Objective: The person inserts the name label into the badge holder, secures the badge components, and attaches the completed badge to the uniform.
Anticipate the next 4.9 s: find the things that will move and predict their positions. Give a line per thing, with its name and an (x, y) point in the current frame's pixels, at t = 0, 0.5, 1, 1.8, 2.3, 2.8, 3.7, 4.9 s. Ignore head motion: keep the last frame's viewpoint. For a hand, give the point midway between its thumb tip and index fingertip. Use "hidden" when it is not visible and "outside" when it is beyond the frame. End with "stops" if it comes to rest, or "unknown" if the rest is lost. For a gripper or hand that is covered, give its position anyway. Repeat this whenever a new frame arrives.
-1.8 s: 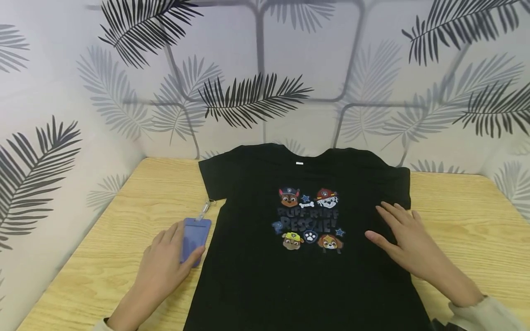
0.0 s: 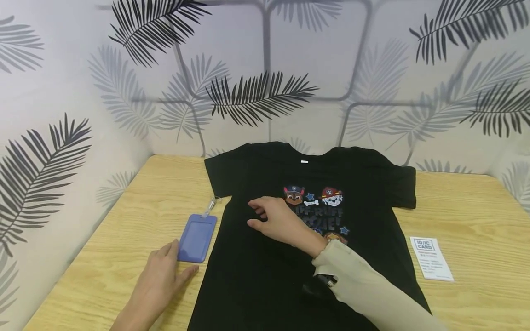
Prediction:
blue badge holder: (197, 238) (200, 238) (201, 238) (200, 238) (197, 242) (196, 243) (199, 243) (222, 239)
clear badge strap with safety pin: (210, 206) (211, 207) (211, 207) (208, 211) (207, 213) (207, 213) (213, 215) (242, 208)
left hand: (194, 247) (199, 246) (199, 244) (200, 243) (200, 242) (198, 240) (200, 239) (222, 236)
right hand: (252, 209) (235, 206) (224, 208) (216, 208) (219, 199) (217, 203) (225, 201) (251, 192)

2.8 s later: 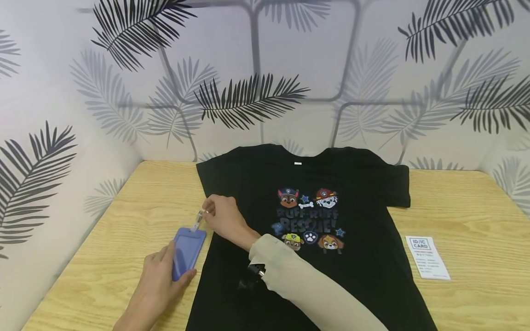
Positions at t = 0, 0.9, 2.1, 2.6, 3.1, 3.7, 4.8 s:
blue badge holder: (187, 253) (191, 251) (213, 246) (226, 250) (246, 255) (270, 272) (318, 305)
clear badge strap with safety pin: (200, 220) (206, 221) (235, 213) (250, 219) (276, 231) (305, 250) (324, 262)
left hand: (191, 248) (193, 246) (216, 243) (229, 246) (246, 251) (272, 267) (306, 292)
right hand: (210, 208) (217, 206) (244, 197) (260, 205) (285, 224) (310, 238) (319, 234)

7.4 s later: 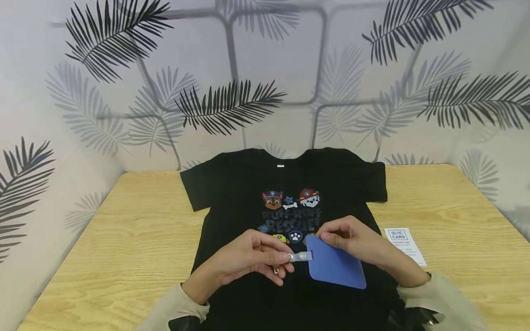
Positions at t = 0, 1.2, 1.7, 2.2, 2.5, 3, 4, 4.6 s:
blue badge holder: (335, 262) (311, 252) (317, 262) (317, 266) (318, 263) (307, 234) (314, 232) (316, 233)
clear badge strap with safety pin: (298, 257) (302, 238) (305, 240) (306, 241) (309, 241) (301, 226) (300, 221) (295, 222)
left hand: (290, 251) (303, 235) (307, 238) (308, 240) (310, 240) (296, 224) (295, 220) (285, 218)
right hand: (314, 233) (312, 235) (308, 237) (308, 236) (316, 235) (319, 218) (301, 227) (305, 227)

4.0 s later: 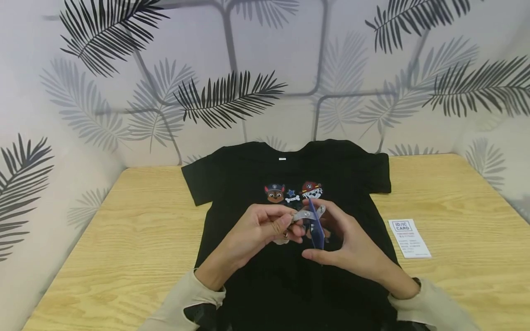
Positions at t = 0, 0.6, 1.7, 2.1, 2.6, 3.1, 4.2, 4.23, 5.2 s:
blue badge holder: (316, 226) (318, 227) (334, 222) (336, 222) (335, 224) (335, 226) (331, 230) stops
clear badge strap with safety pin: hidden hidden (294, 223) (308, 243) (316, 261) (317, 259) (307, 262) stops
left hand: (297, 215) (287, 212) (288, 216) (298, 233) (306, 248) (306, 247) (300, 240) (300, 238) (304, 228)
right hand: (303, 221) (307, 222) (318, 218) (319, 220) (318, 222) stops

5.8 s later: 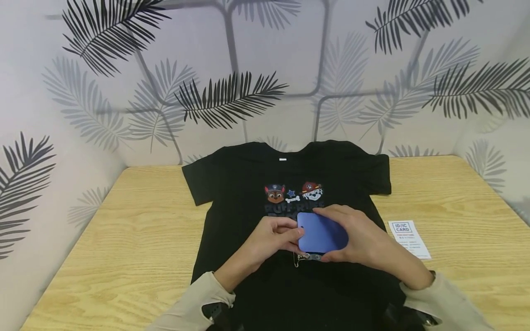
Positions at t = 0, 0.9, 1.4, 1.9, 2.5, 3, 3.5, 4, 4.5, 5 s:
blue badge holder: (322, 233) (322, 252) (323, 231) (316, 214) (311, 223) (310, 219) (310, 221) (311, 219) stops
left hand: (304, 227) (302, 225) (306, 231) (296, 215) (291, 211) (290, 210) (290, 213) (289, 211) (288, 209) (286, 206)
right hand: (314, 228) (315, 220) (328, 207) (332, 201) (329, 209) (330, 210) (330, 212) (330, 211) (332, 207) (334, 206)

